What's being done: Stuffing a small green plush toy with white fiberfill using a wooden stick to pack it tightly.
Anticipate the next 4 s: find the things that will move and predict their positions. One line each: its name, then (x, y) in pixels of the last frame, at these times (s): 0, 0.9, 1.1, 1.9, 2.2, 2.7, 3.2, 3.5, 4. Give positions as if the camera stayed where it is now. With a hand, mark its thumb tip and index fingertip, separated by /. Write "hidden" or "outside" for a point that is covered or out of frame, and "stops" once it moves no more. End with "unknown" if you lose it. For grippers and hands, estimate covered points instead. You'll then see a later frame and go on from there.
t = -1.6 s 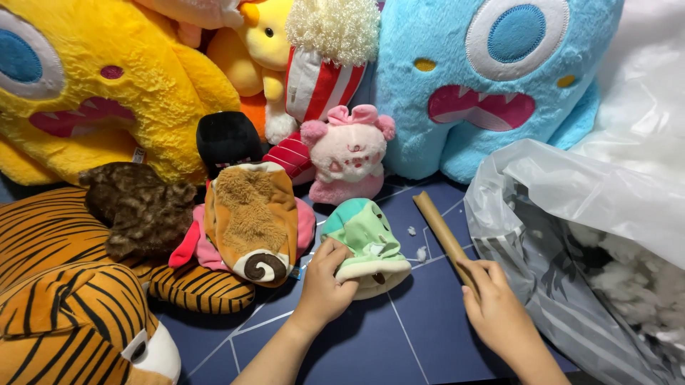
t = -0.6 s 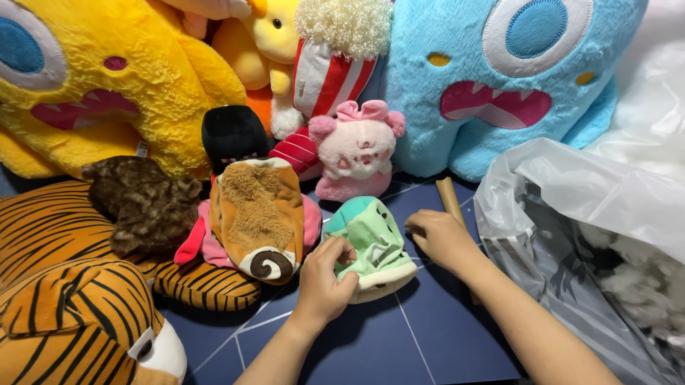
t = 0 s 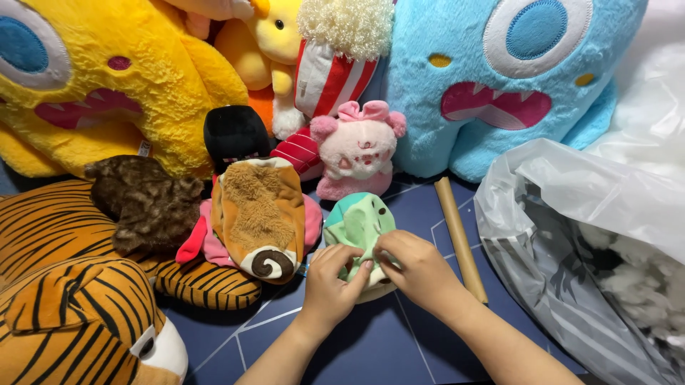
white fiberfill clump: hidden hidden hidden hidden (572, 235) (428, 254) (376, 256) (372, 251) (370, 244)
left hand: (369, 267)/(363, 261) (370, 267)/(366, 262) (369, 266)/(365, 261) (373, 268)/(367, 265) (372, 269)/(367, 264) (365, 262)/(363, 255) (356, 260)/(354, 252) (357, 261)/(358, 252) (364, 263)/(362, 255)
right hand: (383, 261)/(379, 252) (391, 266)/(367, 239) (425, 274)/(414, 256) (567, 225)/(596, 218) (579, 244)/(584, 221) (426, 265)/(443, 243) (377, 279)/(368, 248) (386, 266)/(369, 256) (380, 266)/(363, 233)

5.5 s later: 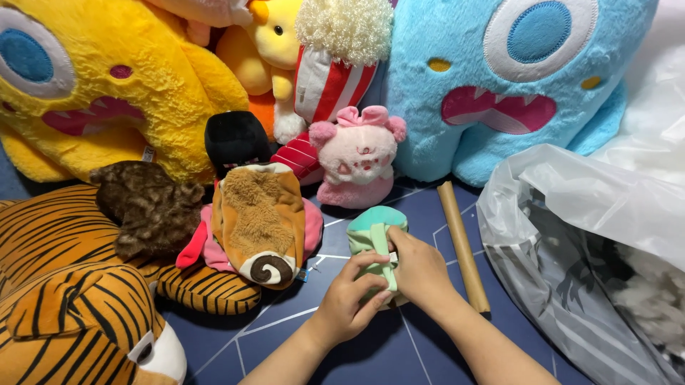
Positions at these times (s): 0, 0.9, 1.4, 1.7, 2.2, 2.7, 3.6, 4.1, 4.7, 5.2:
wooden stick: (463, 247) (462, 242) (476, 245) (491, 297) (451, 283) (442, 278) (417, 270) (441, 275) (447, 288) (410, 275)
left hand: (386, 295)/(386, 290) (386, 288)/(379, 267) (372, 272)/(363, 269) (377, 273)/(367, 261) (389, 300)/(383, 279) (376, 291)/(375, 269) (386, 298)/(383, 283) (377, 291)/(380, 272) (375, 284)/(372, 271) (389, 313)/(390, 313)
right hand: (385, 264)/(394, 251) (465, 277)/(469, 250) (514, 299)/(505, 256) (541, 323)/(533, 300) (484, 303)/(481, 280) (468, 301)/(471, 272) (441, 296)/(433, 265) (475, 307)/(460, 279) (471, 306)/(453, 281) (417, 296)/(407, 265)

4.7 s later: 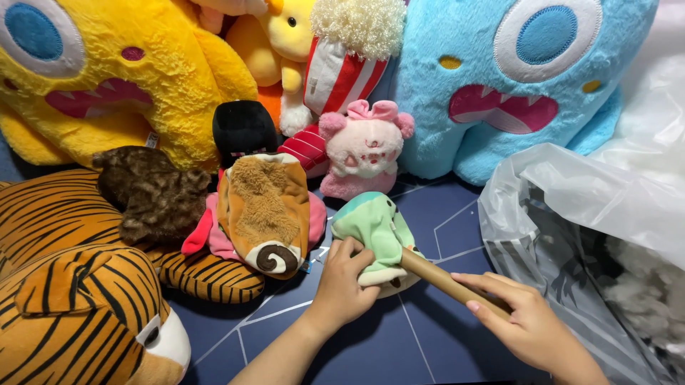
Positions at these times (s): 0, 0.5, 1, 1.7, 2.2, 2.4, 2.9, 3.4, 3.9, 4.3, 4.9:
wooden stick: (452, 286) (415, 273) (453, 280) (415, 271) (507, 286) (479, 257) (435, 226) stops
white fiberfill clump: hidden hidden hidden hidden hidden hidden hidden hidden hidden (619, 258) (589, 278)
left hand: (377, 282)/(375, 269) (392, 310)/(393, 310) (376, 280)/(377, 267) (399, 300)/(399, 291) (384, 283)/(376, 255) (379, 279)/(375, 262) (376, 279)/(374, 263) (371, 275)/(368, 257) stops
right hand: (471, 305)/(454, 280) (418, 295)/(409, 264) (479, 299)/(461, 277) (418, 286)/(411, 256) (556, 326)/(541, 294) (517, 305)/(505, 268) (454, 268)/(446, 239) (515, 271)/(512, 260) (639, 260)/(654, 261) (627, 262)/(652, 255) (596, 294)/(594, 281)

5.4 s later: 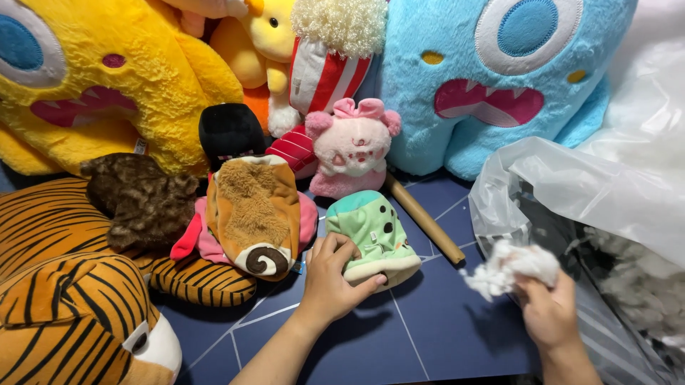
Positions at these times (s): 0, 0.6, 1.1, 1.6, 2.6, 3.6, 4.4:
white fiberfill clump: (514, 268) (399, 239) (387, 269) (383, 267) (385, 262) hidden hidden
left hand: (384, 281)/(358, 265) (364, 269)/(360, 262) (366, 276)/(361, 263) (362, 277)/(355, 266) (361, 272)/(356, 267) (361, 283)/(364, 273) (365, 280)/(366, 257)
right hand: (521, 280)/(518, 256) (410, 241)/(401, 215) (374, 271)/(377, 268) (379, 275)/(372, 257) (385, 278)/(375, 244) (394, 280)/(385, 270) (384, 277)/(375, 252)

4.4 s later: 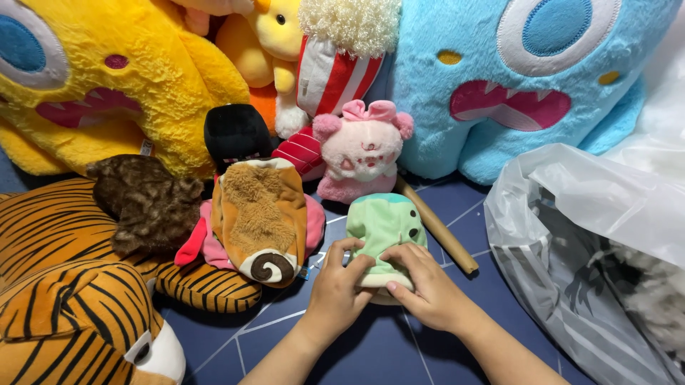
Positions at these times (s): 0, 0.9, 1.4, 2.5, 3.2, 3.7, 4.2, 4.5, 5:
wooden stick: (437, 226) (431, 220) (484, 252) (457, 296) (429, 281) (463, 285) (472, 288) (453, 289) (436, 279)
left hand: (372, 287)/(373, 264) (368, 284)/(376, 261) (365, 274)/(373, 265) (368, 285)/(374, 276) (393, 309)/(406, 300) (384, 294)/(393, 276) (382, 297)/(391, 283) (385, 302)/(393, 290) (389, 305)/(404, 292)
right hand: (391, 285)/(383, 259) (436, 259)/(433, 224) (511, 302)/(512, 263) (476, 315)/(467, 292) (437, 304)/(434, 277) (487, 310)/(482, 287) (494, 311)/(486, 288) (473, 309)/(465, 288) (441, 292)/(439, 270)

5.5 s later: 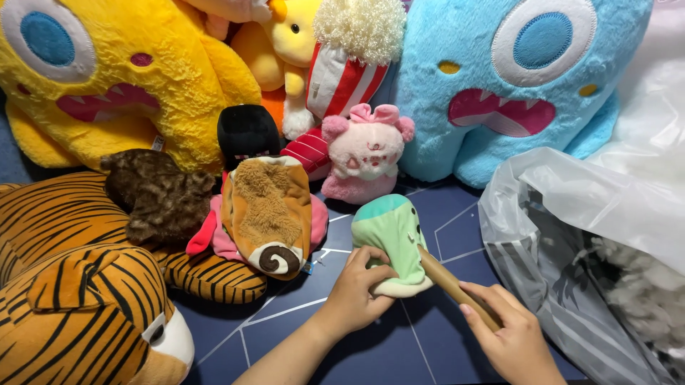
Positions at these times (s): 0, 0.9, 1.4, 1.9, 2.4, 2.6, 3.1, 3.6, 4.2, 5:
wooden stick: (452, 283) (515, 294) (445, 233) (432, 227) stops
white fiberfill clump: hidden hidden hidden hidden hidden hidden (596, 262) (574, 242) (568, 260) (572, 273)
left hand: (391, 295)/(396, 280) (378, 280)/(383, 266) (384, 288)/(385, 276) (388, 290)/(386, 275) (381, 286)/(385, 272) stops
right hand: (466, 311)/(462, 288) (568, 328)/(551, 301) (470, 275)/(464, 248) (531, 266)/(528, 253) (608, 239)/(629, 223) (608, 240)/(622, 228) (601, 264)/(593, 249) (578, 246)/(601, 228) (570, 281)/(567, 248) (581, 299)/(574, 258)

